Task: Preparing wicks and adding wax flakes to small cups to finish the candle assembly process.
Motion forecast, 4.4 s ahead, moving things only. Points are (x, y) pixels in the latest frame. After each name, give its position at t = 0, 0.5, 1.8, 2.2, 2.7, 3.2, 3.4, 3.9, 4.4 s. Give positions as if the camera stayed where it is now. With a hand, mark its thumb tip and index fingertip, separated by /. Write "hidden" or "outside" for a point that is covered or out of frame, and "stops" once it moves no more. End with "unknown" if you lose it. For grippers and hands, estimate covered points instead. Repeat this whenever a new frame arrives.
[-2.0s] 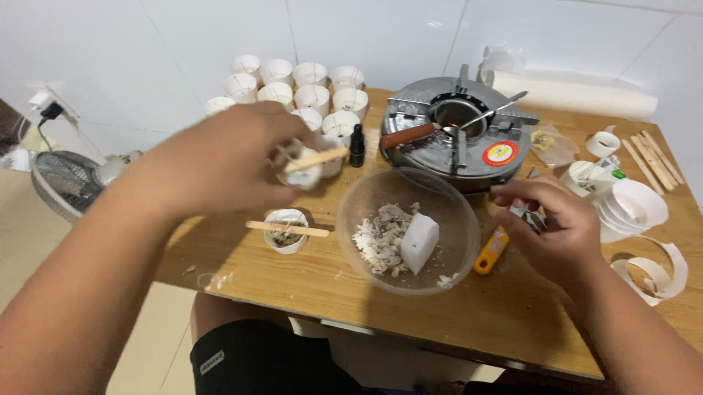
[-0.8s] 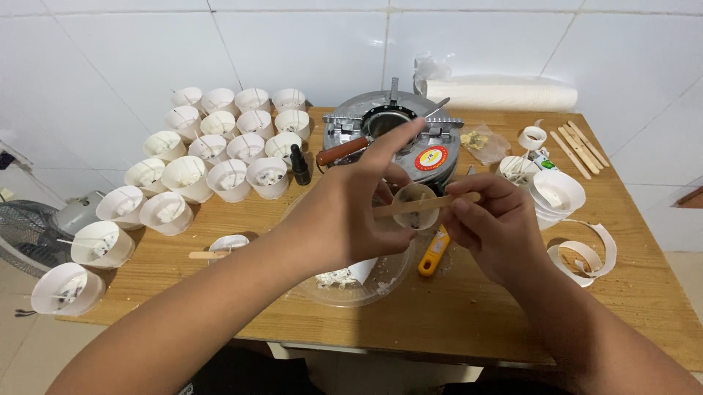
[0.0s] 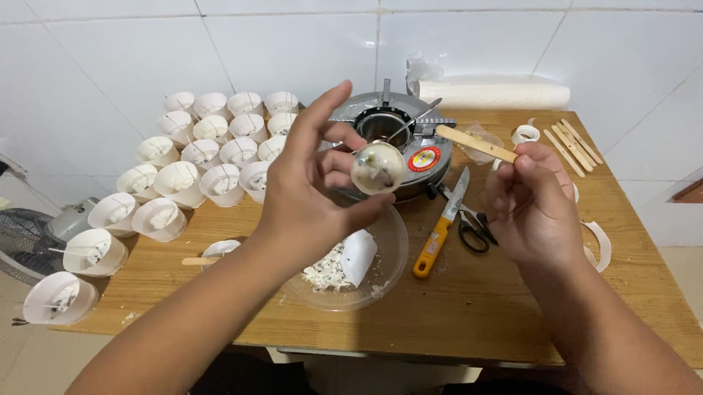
small candle cup with wick: (378, 168) (370, 165) (372, 177) (371, 179) (384, 185) (403, 183) (405, 190) (386, 196) (370, 193)
wooden wick-holder stick: (483, 146) (476, 147) (462, 157) (459, 160) (529, 128) (618, 247) (611, 246) (620, 137) (588, 194)
left hand: (392, 201)/(344, 90) (389, 199)/(369, 137) (370, 158)/(383, 149) (367, 158)/(381, 151) (393, 221)/(388, 150) (410, 213)/(405, 156) (412, 221)/(404, 164) (391, 231)/(389, 173) (376, 226)/(370, 164)
right hand: (518, 162)/(524, 154) (510, 162)/(515, 153) (502, 166)/(506, 160) (499, 167)/(501, 161) (560, 151)/(572, 138) (651, 256)/(650, 252) (654, 254)/(650, 254) (641, 147)/(648, 150) (599, 188)/(596, 191)

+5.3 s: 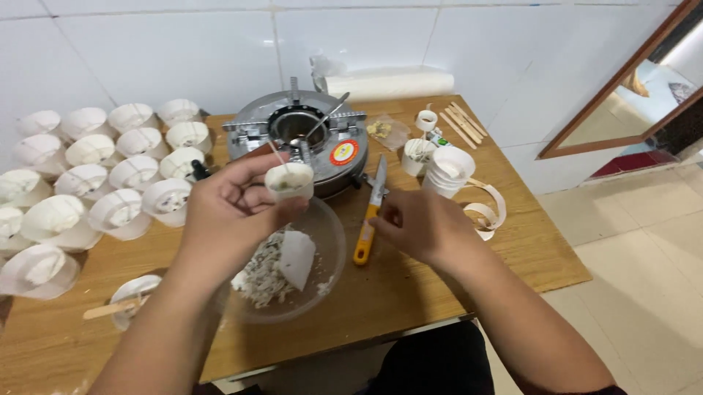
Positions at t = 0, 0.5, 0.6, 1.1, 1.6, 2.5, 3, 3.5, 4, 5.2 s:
small candle cup with wick: (289, 182) (288, 179) (286, 180) (287, 178) (299, 185) (304, 187) (314, 186) (320, 185) (318, 193) (310, 176)
left hand: (306, 203)/(290, 157) (297, 196)/(287, 156) (295, 196)/(288, 158) (296, 194)/(294, 161) (308, 207)/(286, 147) (293, 192)/(295, 171) (307, 204)/(297, 161) (311, 201)/(311, 164) (306, 200)/(311, 169) (284, 183)/(292, 160)
right hand: (373, 222)/(392, 231) (383, 229)/(400, 220) (377, 227)/(395, 220) (351, 191)/(392, 209) (320, 186)/(319, 143) (308, 186)/(310, 165) (320, 175)/(328, 154) (325, 170)/(335, 154) (330, 179)/(327, 155) (323, 193)/(325, 151)

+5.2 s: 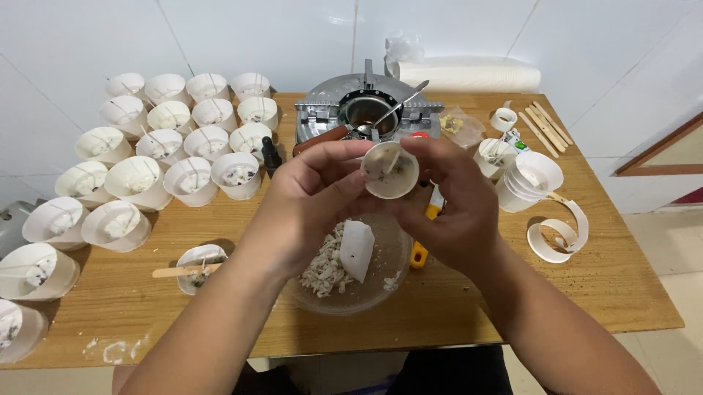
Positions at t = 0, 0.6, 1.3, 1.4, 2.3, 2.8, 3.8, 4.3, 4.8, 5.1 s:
small candle cup with wick: (390, 171) (392, 172) (396, 176) (396, 177) (388, 185) (316, 179) (188, 227) (193, 221) stops
left hand: (365, 176)/(373, 151) (365, 177)/(382, 158) (387, 191)/(399, 163) (390, 190)/(401, 168) (394, 232)/(380, 158) (329, 216)/(322, 147) (179, 244)/(157, 185) (170, 246)/(156, 197) (211, 308)/(200, 231) (209, 296)/(203, 222)
right hand: (399, 190)/(412, 146) (392, 191)/(418, 152) (406, 195)/(404, 150) (407, 195)/(401, 150) (397, 216)/(419, 159) (396, 226)/(404, 167) (398, 196)/(384, 180) (402, 191)/(386, 173) (395, 196)/(382, 182) (394, 197)/(379, 183)

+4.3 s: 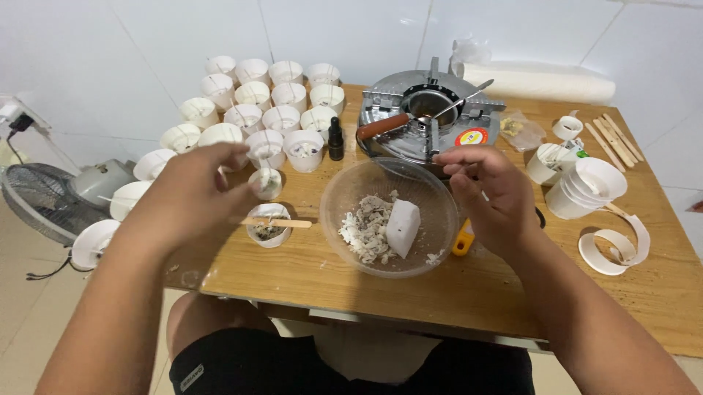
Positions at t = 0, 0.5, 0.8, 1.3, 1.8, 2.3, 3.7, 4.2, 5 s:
wider candle cup with dried flowers: (268, 225) (268, 225) (267, 220) (359, 197) (404, 205) (413, 197) (406, 197) (414, 191) (435, 172)
wooden wick-holder stick: (275, 222) (275, 222) (274, 218) (368, 204) (406, 216) (413, 205) (405, 207) (415, 195) (433, 166)
left hand: (252, 192)/(244, 153) (273, 254)/(272, 189) (274, 242)/(276, 181) (354, 225)/(390, 142) (403, 239)/(435, 148) (302, 154)/(304, 123) (382, 198)/(387, 185) (385, 192)/(387, 181) (415, 177)/(421, 165)
right hand: (458, 172)/(444, 156) (451, 176)/(439, 163) (450, 177)/(436, 164) (424, 215)/(433, 176) (427, 219)/(434, 205) (436, 209)/(441, 196) (435, 204)/(430, 199) (431, 203)/(442, 184) (464, 176)/(470, 157)

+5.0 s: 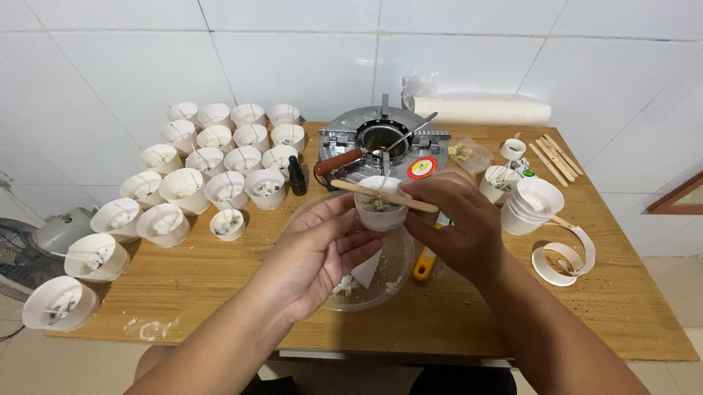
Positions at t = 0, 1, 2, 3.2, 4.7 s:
wooden wick-holder stick: (384, 196) (389, 189) (392, 181) (380, 194) (377, 200)
right hand: (407, 206)/(408, 190) (407, 205)/(416, 184) (405, 200)/(419, 182) (397, 213)/(400, 200) (389, 223)/(392, 198)

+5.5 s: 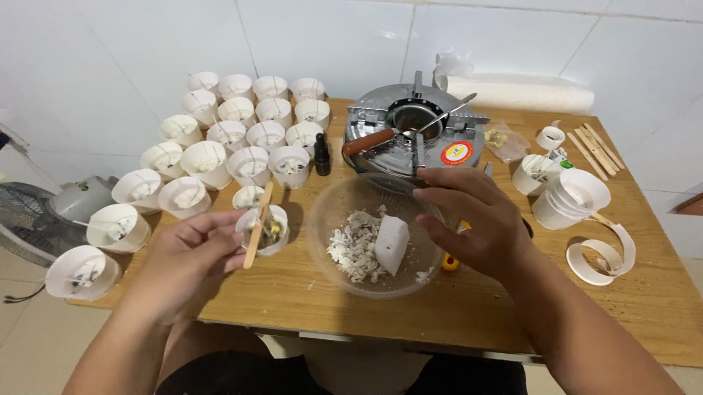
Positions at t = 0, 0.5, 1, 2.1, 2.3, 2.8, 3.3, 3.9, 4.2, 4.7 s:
small candle cup with wick: (248, 200) (248, 200) (248, 200) (250, 198) (249, 197) (286, 178) (405, 191) (423, 181) (431, 179) (432, 179)
wooden wick-holder stick: (258, 225) (259, 237) (272, 238) stops
left hand: (242, 235)/(252, 216) (249, 238)/(257, 222) (236, 233)/(243, 217) (244, 217)/(238, 211) (245, 213)/(238, 211) (287, 206)/(279, 195) (416, 221)/(401, 139) (417, 191)/(412, 157) (439, 194)/(419, 156) (436, 192)/(420, 161)
right hand: (420, 213)/(419, 195) (418, 214)/(414, 195) (418, 213)/(413, 197) (420, 211)/(416, 201) (420, 210)/(414, 202) (417, 208)/(414, 199) (424, 217)/(441, 170) (433, 201)/(451, 160) (444, 189)/(450, 177) (443, 194)/(456, 175)

